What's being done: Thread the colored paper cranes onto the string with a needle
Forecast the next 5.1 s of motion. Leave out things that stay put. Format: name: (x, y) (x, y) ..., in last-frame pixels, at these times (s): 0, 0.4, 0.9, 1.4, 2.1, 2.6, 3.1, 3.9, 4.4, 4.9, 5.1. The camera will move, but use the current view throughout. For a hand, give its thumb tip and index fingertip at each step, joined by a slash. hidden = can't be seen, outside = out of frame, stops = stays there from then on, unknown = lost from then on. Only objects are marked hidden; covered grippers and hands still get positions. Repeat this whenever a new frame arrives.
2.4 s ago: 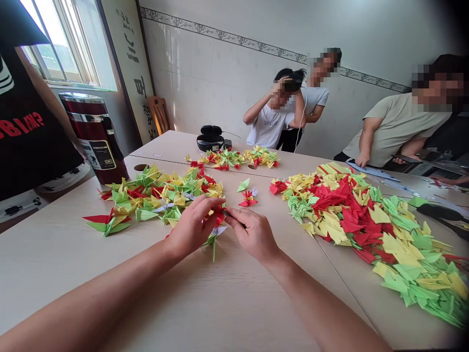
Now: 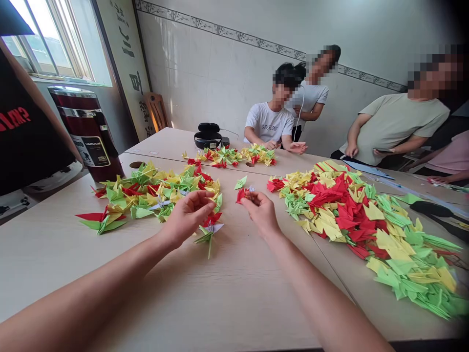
black thread snips: (251, 198) (254, 196) (233, 224) (241, 206) (231, 214) (228, 212) (227, 213) (229, 215) stops
green paper crane: (208, 239) (208, 239) (220, 231) (224, 213) (211, 208) (210, 211) stops
left hand: (219, 203)/(214, 197) (210, 203)/(212, 201) (213, 211)/(218, 213) (222, 216)/(222, 205) (214, 210)/(219, 206) (217, 212)/(220, 210) (216, 212)/(220, 211) stops
right hand: (241, 197)/(244, 195) (243, 194)/(243, 198) (220, 235)/(224, 232) (226, 211)/(224, 212) (224, 214)/(219, 204) (224, 214)/(219, 207) (224, 215)/(218, 210) (224, 216)/(219, 211) stops

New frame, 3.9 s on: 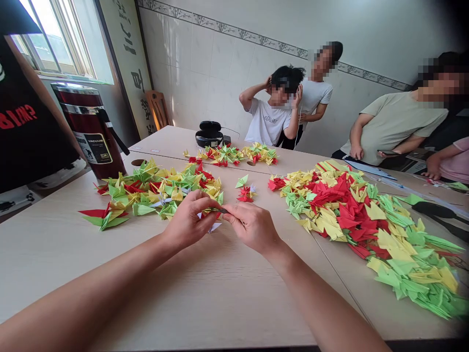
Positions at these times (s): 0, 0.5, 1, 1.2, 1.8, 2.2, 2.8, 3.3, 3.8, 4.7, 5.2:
black thread snips: (230, 213) (231, 214) (232, 215) (231, 215) (230, 213) (241, 207) (246, 211) (244, 214) (238, 216) (236, 212) (237, 213)
green paper crane: (212, 210) (211, 210) (212, 211) (211, 211) (213, 210) (218, 201) (223, 202) (221, 204) (223, 203) (220, 201) (220, 201)
left hand: (217, 212)/(222, 211) (216, 212)/(221, 211) (214, 213)/(221, 212) (216, 212)/(221, 212) (217, 213)/(222, 212) (219, 197)/(216, 201) (224, 207)/(222, 210) (227, 210)/(223, 195) (227, 210)/(220, 206) stops
right hand: (225, 214)/(220, 209) (225, 215)/(219, 212) (224, 216)/(220, 213) (224, 215)/(219, 212) (226, 213)/(220, 210) (229, 208)/(226, 196) (233, 209)/(229, 199) (234, 210)/(226, 197) (225, 214)/(226, 194) (228, 209)/(223, 204) (228, 210)/(221, 205)

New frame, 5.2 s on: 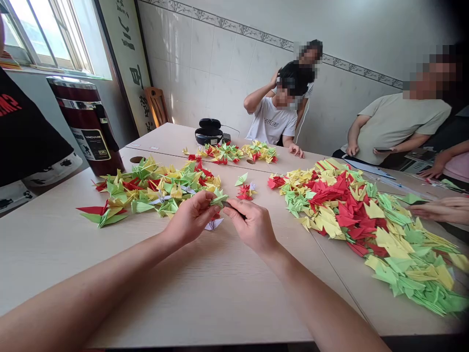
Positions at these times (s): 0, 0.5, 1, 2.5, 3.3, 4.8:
black thread snips: (236, 210) (241, 211) (278, 188) (242, 203) (235, 210) (232, 209)
green paper crane: (219, 198) (225, 205) (264, 195) stops
pale lavender paper crane: (213, 225) (213, 225) (213, 225) (217, 198) stops
left hand: (223, 207)/(217, 205) (225, 212)/(222, 209) (211, 202)/(217, 198) (219, 203)/(215, 204) (217, 200)/(212, 202) (220, 206)/(217, 207)
right hand: (227, 208)/(221, 203) (227, 209)/(226, 207) (264, 182)/(260, 185) (233, 197)/(229, 194) (225, 210)/(219, 196) (227, 209)/(218, 198)

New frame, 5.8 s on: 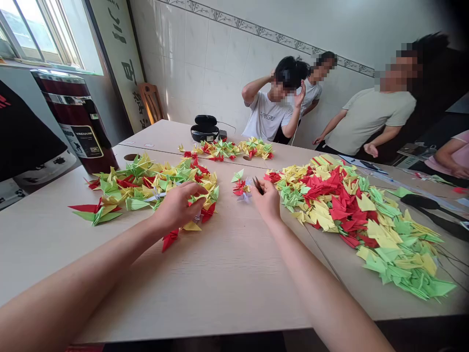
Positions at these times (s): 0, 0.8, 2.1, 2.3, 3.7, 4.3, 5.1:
black thread snips: (259, 186) (248, 191) (231, 205) (231, 205) (229, 199) (228, 207) (229, 208)
red paper crane: (207, 211) (208, 199) (208, 197) (208, 197) (216, 202) (209, 199) (210, 198)
left hand: (206, 199)/(208, 197) (212, 199)/(213, 201) (213, 195)/(208, 189) (214, 196)/(208, 190) (219, 205)/(220, 201) (216, 201)/(214, 195) (213, 201)/(214, 199)
right hand: (251, 185)/(253, 184) (247, 203)/(238, 183) (219, 204)/(213, 201) (219, 205)/(213, 201) (221, 202)/(222, 204) (217, 208)/(213, 201) (218, 208)/(213, 202)

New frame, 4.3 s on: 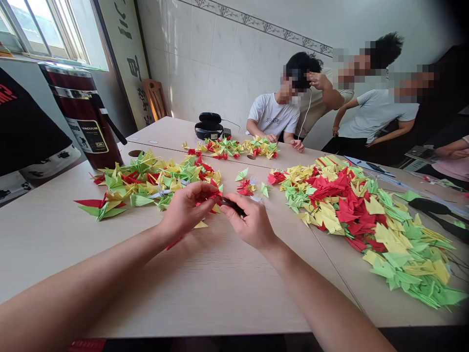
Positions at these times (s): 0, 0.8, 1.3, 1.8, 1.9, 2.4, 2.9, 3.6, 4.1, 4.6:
black thread snips: (234, 206) (234, 207) (245, 199) (240, 201) (232, 207) (229, 208) (240, 200) (235, 204) (235, 203) (241, 202)
red paper crane: (215, 198) (217, 197) (231, 196) (244, 196) (251, 192) stops
yellow paper crane: hidden hidden hidden hidden (212, 206) (209, 203) (221, 196) (217, 194) (218, 194) (220, 202)
left hand: (221, 199)/(219, 193) (219, 200)/(219, 198) (218, 203)/(220, 203) (209, 205)/(215, 205) (208, 205)/(215, 204) (211, 195)/(210, 196) (222, 198)/(218, 193) (216, 191)/(211, 190) (215, 192)/(211, 191) (221, 199)/(217, 190)
right hand: (222, 206)/(218, 200) (223, 206)/(218, 201) (235, 197)/(235, 198) (229, 201)/(229, 200) (222, 210)/(220, 205) (218, 209)/(218, 202) (225, 200)/(225, 204) (225, 202)/(217, 194) (226, 202)/(218, 195) (225, 202)/(225, 191)

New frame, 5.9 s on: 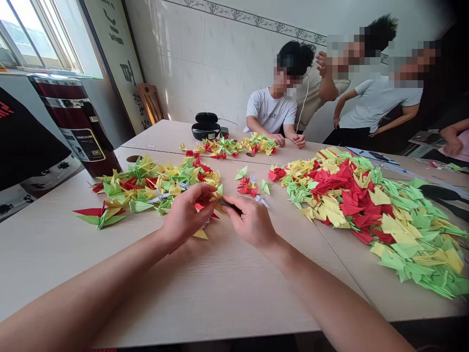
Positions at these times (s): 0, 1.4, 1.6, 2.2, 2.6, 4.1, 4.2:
black thread snips: (233, 207) (274, 182) (279, 179) (252, 189) (239, 199) (234, 202) (234, 202)
yellow paper crane: (218, 199) (260, 188) (265, 189) stops
pale lavender paper crane: (204, 218) (204, 218) (205, 217) (207, 214) (211, 201) (211, 194) (212, 194)
left hand: (215, 203)/(215, 192) (211, 200)/(213, 198) (212, 209)/(215, 206) (208, 207)/(210, 209) (213, 195)/(208, 196) (217, 195)/(211, 193) (216, 195)/(211, 193)
right hand: (226, 207)/(219, 199) (263, 178)/(264, 180) (266, 177)/(268, 173) (242, 191)/(241, 186) (228, 202)/(226, 199) (223, 203)/(217, 196) (223, 203)/(217, 196)

